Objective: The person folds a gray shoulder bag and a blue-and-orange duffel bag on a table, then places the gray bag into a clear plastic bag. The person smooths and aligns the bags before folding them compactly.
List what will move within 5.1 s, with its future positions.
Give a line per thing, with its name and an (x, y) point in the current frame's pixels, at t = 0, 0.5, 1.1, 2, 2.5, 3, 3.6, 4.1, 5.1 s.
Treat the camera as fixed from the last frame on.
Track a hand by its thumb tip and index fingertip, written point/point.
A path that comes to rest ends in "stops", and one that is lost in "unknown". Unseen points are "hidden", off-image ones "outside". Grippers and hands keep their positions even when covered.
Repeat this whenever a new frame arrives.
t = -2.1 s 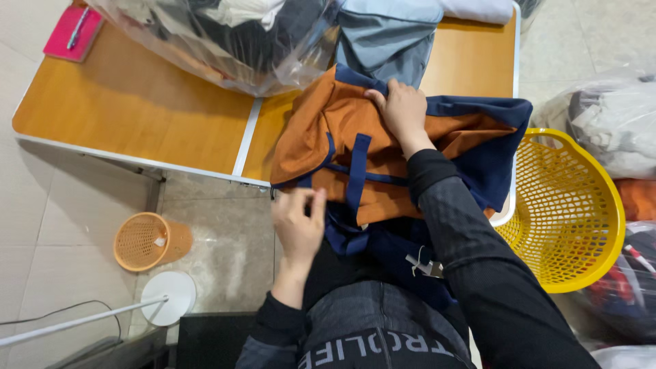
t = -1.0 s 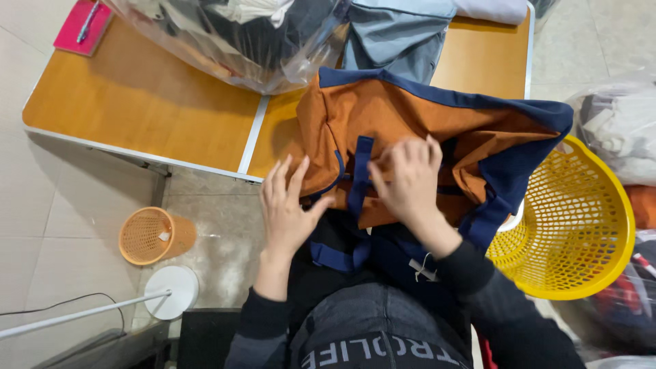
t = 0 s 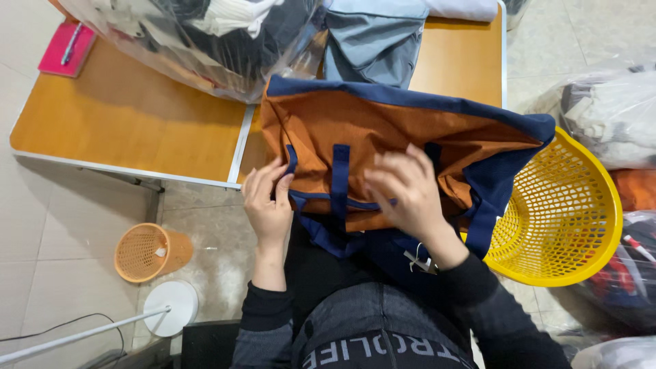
orange and navy duffel bag: (400, 159) (398, 178) (396, 192) (375, 179) (377, 195) (376, 180) (373, 177) (369, 172) (368, 198)
left hand: (290, 174)/(285, 168) (284, 221)/(280, 214) (288, 165)/(276, 163) (338, 118)/(331, 115) (417, 170)/(415, 132) (429, 249)/(416, 210) (414, 238)/(403, 223) (416, 228)/(423, 201) (462, 257)/(464, 205)
right hand: (369, 184)/(370, 173) (372, 115)/(357, 96) (392, 167)/(397, 135) (484, 245)/(488, 243) (531, 222)/(518, 233) (530, 117)/(509, 114) (519, 108)/(493, 110) (520, 98)/(491, 99) (498, 175)/(511, 151)

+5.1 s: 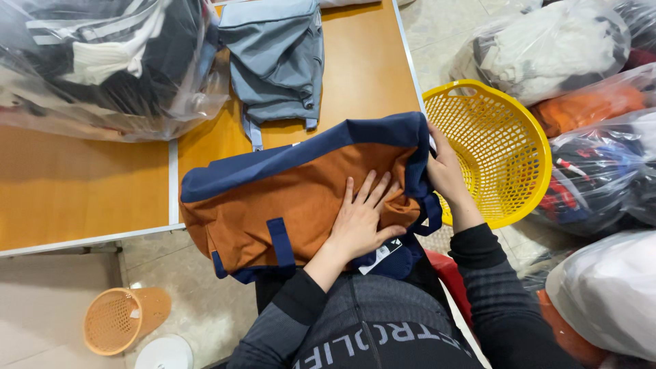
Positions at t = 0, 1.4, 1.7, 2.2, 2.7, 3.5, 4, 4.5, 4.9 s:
orange and navy duffel bag: (308, 200) (303, 202) (293, 201) (301, 206) (297, 208) (307, 204) (307, 209) (303, 214) (306, 214)
left hand: (406, 231)/(395, 182) (358, 179)/(357, 134) (395, 175)/(384, 136) (393, 166)/(379, 135) (386, 169)/(374, 139) (304, 156)/(283, 135) (304, 158)/(286, 137) (286, 176)/(265, 149) (236, 185)/(209, 192)
right hand: (418, 145)/(425, 119) (412, 186)/(402, 165) (403, 199)/(405, 196) (417, 180)/(399, 171) (379, 124)/(378, 115) (398, 124)/(400, 107) (344, 147)/(341, 122) (341, 155)/(343, 129) (343, 153)/(345, 127)

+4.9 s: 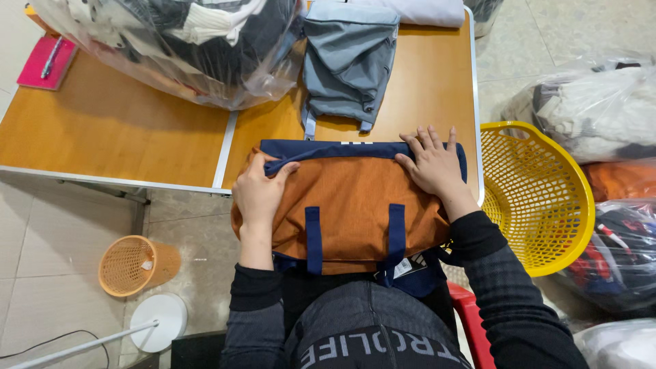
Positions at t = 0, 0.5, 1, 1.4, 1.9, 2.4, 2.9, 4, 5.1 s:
orange and navy duffel bag: (351, 207) (351, 207) (350, 204) (351, 198) (351, 194) (352, 198) (355, 200) (347, 201) (331, 208)
left hand: (298, 163)/(270, 164) (292, 145)/(251, 125) (297, 145)/(254, 118) (296, 140)/(253, 115) (324, 150)/(313, 126) (326, 157)/(314, 135) (327, 155)/(314, 131) (337, 158)/(336, 135) (363, 181)/(359, 153)
right hand: (398, 158)/(405, 134) (398, 156)/(406, 133) (395, 156)/(394, 120) (326, 170)/(334, 137) (330, 176)/(337, 144) (397, 146)/(407, 114) (408, 150)/(416, 126) (442, 158)/(469, 147) (376, 247)/(386, 155)

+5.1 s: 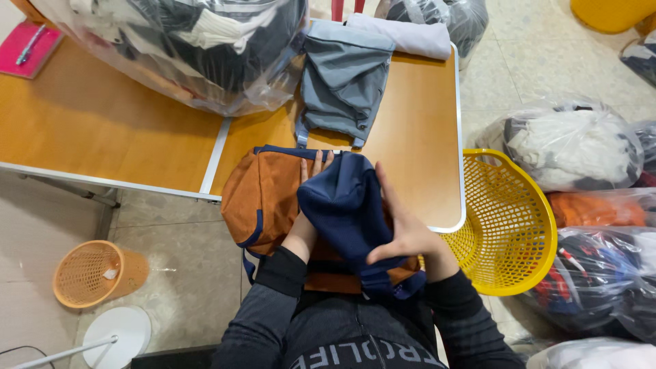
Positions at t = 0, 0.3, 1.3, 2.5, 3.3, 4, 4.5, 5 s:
orange and navy duffel bag: (320, 217) (315, 211) (301, 194) (288, 197) (295, 194) (286, 200) (334, 187) (353, 172)
left hand: (351, 192)/(348, 164) (350, 182)/(349, 159) (238, 157)/(257, 139) (267, 155)/(239, 136) (282, 152)/(252, 137) (257, 154)/(234, 144) (264, 188)/(255, 163) (294, 172)/(285, 181)
right hand: (367, 258)/(381, 168) (360, 221)/(384, 150) (273, 179)/(321, 122) (248, 190)/(266, 152) (251, 231)/(260, 191) (304, 211)/(340, 185) (349, 175)/(346, 120) (355, 211)/(357, 135)

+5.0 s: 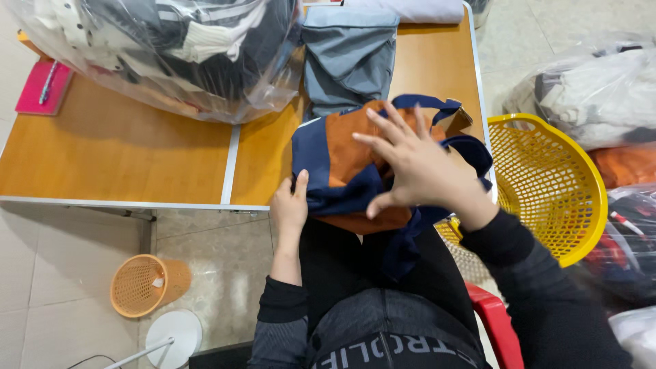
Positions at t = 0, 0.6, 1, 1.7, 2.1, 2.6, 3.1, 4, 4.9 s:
orange and navy duffel bag: (364, 166) (368, 166) (368, 173) (367, 172) (368, 169) (386, 119) (371, 163) (368, 161) (365, 162)
left hand: (306, 172)/(298, 182) (323, 200)/(325, 164) (309, 209)/(323, 168) (320, 233)/(340, 190) (313, 213)/(336, 179) (344, 186)/(347, 159) (349, 222)/(338, 181) (374, 183)/(368, 137) (361, 165)/(357, 144)
right hand: (369, 206)/(362, 130) (381, 210)/(383, 172) (377, 228)/(385, 176) (381, 239)/(382, 192) (386, 228)/(379, 180) (439, 170)/(404, 139) (385, 214)/(385, 168) (357, 160)/(371, 120) (357, 162)/(373, 128)

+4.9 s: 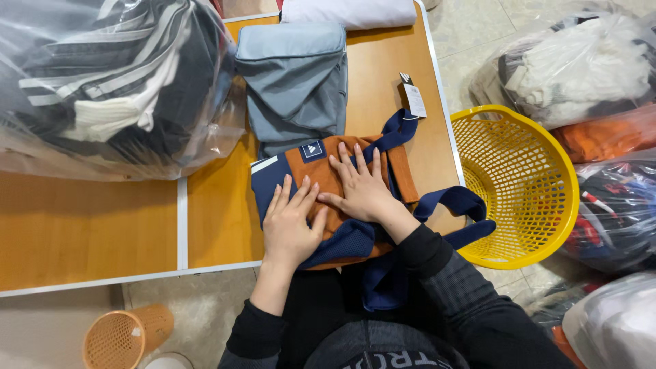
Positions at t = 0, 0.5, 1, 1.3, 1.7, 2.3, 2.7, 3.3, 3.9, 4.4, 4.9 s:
left hand: (323, 210)/(316, 186) (338, 221)/(319, 197) (336, 216)/(323, 193) (335, 217)/(322, 193) (335, 219)/(321, 194) (335, 217)/(321, 193) (332, 217)/(318, 192) (331, 215)/(318, 191) (328, 215)/(316, 192) (330, 217)/(316, 193) (327, 223)/(312, 205)
right hand: (320, 198)/(334, 155) (325, 182)/(331, 154) (389, 256)/(437, 181) (423, 244)/(423, 190) (473, 216)/(466, 176) (483, 193)/(461, 193) (538, 190)/(548, 181) (586, 196)/(582, 192) (559, 202)/(534, 194) (548, 155)/(537, 118) (301, 212)/(295, 173)

